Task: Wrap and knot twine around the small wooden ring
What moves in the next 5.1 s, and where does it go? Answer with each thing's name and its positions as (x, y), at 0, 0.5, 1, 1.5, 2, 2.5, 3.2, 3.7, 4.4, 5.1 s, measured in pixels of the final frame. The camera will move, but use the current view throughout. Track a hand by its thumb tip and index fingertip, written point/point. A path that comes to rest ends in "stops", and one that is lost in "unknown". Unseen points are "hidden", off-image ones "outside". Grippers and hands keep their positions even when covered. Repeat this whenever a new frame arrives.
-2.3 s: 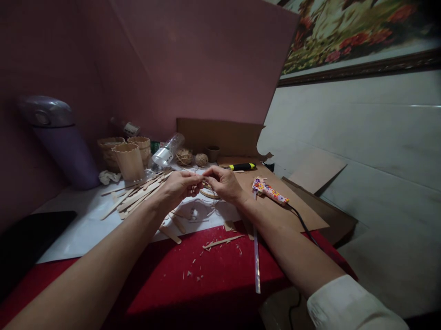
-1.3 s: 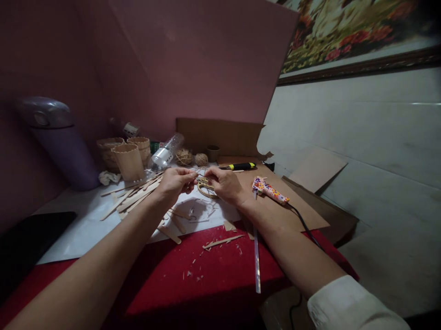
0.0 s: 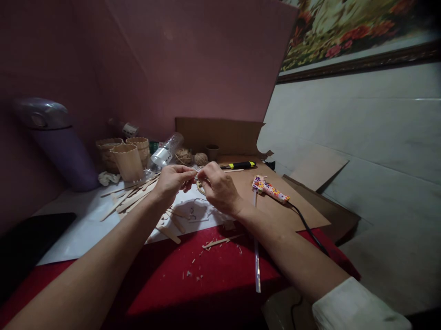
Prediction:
thin piece of jute twine: (197, 174) (201, 176) (203, 175) (203, 173) (202, 175) (203, 178) (201, 177) (199, 180) (202, 177) (207, 169)
left hand: (200, 174)/(197, 176) (205, 178)/(202, 182) (203, 181)/(204, 180) (204, 176)/(201, 179) (204, 177)/(202, 180) (204, 182)/(201, 187) (198, 179)/(200, 181) (197, 181)/(200, 182) (203, 177)/(200, 183) (198, 175)/(185, 178)
right hand: (201, 178)/(199, 181) (205, 173)/(203, 175) (206, 172)/(205, 175) (208, 172)/(206, 175) (205, 174)/(204, 173) (208, 176)/(204, 177) (204, 177)/(203, 179) (205, 180)/(203, 182) (208, 178)/(204, 180) (219, 163)/(222, 167)

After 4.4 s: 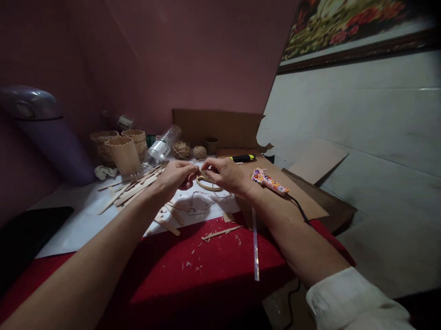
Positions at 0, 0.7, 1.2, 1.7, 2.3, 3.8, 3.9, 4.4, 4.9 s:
thin piece of jute twine: (200, 170) (205, 162) (201, 169) stops
left hand: (201, 170)/(199, 175) (196, 167)/(183, 171) (202, 173)/(195, 177) (200, 172)/(188, 176) (195, 169)/(181, 172) (201, 167)/(196, 171) stops
right hand: (206, 170)/(202, 173) (218, 155)/(221, 159) (203, 169)/(205, 173) (205, 160)/(204, 169) (209, 167)/(207, 174) (196, 168)/(199, 169) (197, 169)/(200, 168) (203, 172)/(199, 171) (201, 169)/(202, 173)

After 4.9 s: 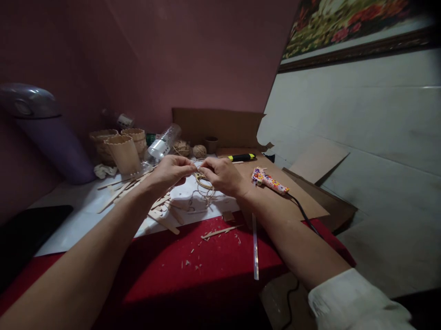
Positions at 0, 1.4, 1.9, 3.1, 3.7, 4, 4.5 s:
left hand: (200, 168)/(196, 172) (203, 168)/(198, 173) (201, 171)/(196, 175) (201, 170)/(188, 175) (202, 174)/(188, 176) (195, 166)/(183, 169) (196, 164)/(186, 168)
right hand: (201, 168)/(202, 172) (202, 165)/(202, 169) (202, 166)/(201, 171) (201, 172)/(201, 171) (203, 166)/(204, 168) (206, 159)/(207, 164) (198, 169)/(200, 172)

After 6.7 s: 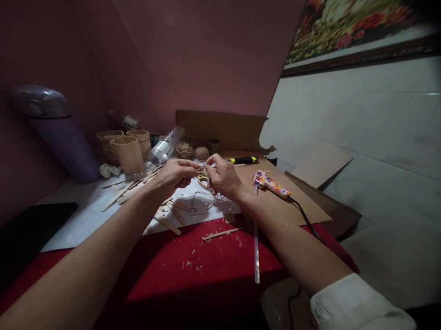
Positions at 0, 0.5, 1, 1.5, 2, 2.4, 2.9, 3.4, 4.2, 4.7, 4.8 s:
left hand: (201, 175)/(202, 170) (204, 168)/(201, 169) (202, 170)/(199, 171) (199, 182)/(199, 185) (200, 172)/(199, 174) (203, 170)/(200, 171) (200, 169)/(195, 171) (200, 171)/(195, 172) (197, 171)/(184, 171) (197, 171)/(186, 171) (195, 169)/(183, 169)
right hand: (204, 166)/(206, 169) (205, 167)/(205, 169) (206, 166)/(205, 169) (212, 175)/(209, 178) (202, 177)/(205, 175) (201, 168)/(205, 170) (202, 167)/(206, 169) (203, 169)/(206, 172) (208, 163)/(207, 170) (228, 165)/(224, 167) (231, 163)/(227, 164)

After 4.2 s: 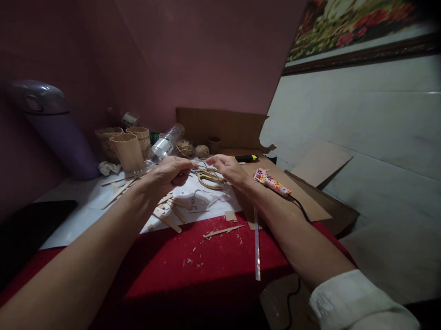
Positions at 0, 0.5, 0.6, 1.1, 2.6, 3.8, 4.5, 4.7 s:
left hand: (198, 168)/(184, 168) (197, 168)/(186, 169) (195, 167)/(183, 167) (200, 169)/(188, 170) (205, 168)/(201, 169) (206, 169)/(202, 171) (204, 170)/(197, 176) (204, 167)/(196, 171)
right hand: (209, 161)/(208, 168) (228, 163)/(224, 165) (231, 161)/(227, 162) (207, 166)/(208, 170) (205, 170)/(202, 172) (206, 164)/(207, 171) (207, 170)/(205, 172) (209, 168)/(204, 172)

